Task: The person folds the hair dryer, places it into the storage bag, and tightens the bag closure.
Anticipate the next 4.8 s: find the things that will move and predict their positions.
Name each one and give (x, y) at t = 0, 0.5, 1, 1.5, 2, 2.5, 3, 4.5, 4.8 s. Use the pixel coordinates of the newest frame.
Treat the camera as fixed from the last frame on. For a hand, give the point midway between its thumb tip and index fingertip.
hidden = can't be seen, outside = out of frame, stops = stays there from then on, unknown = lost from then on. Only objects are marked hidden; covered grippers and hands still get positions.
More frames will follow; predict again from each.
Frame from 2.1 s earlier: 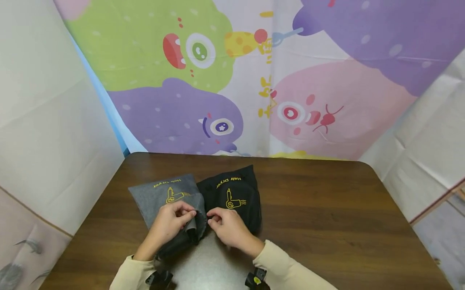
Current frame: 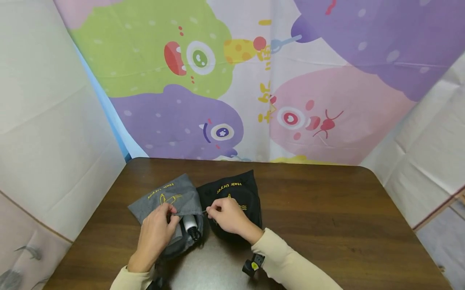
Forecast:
gray drawstring hair dryer bag: (170, 209) (173, 206) (172, 204) (174, 205) (173, 205) (174, 205) (175, 206) (179, 199) (180, 195)
left hand: (175, 212) (180, 212) (159, 220) (177, 223) (178, 228) (174, 229) (168, 233) (133, 210) (121, 206)
right hand: (208, 210) (217, 194) (222, 189) (221, 191) (221, 191) (223, 191) (223, 191) (231, 177) (237, 174)

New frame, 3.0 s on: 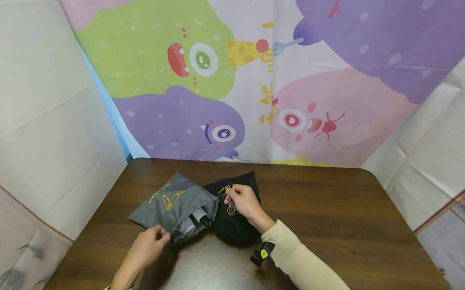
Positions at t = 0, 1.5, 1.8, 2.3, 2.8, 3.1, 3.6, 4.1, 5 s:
gray drawstring hair dryer bag: (177, 206) (181, 199) (182, 196) (183, 195) (184, 197) (184, 199) (185, 204) stops
left hand: (169, 234) (135, 210) (123, 206) (124, 200) (103, 201) (104, 201) (119, 203) (123, 209) (131, 207)
right hand: (225, 191) (233, 178) (239, 174) (244, 171) (260, 173) (262, 176) (261, 184) (253, 185) (241, 184)

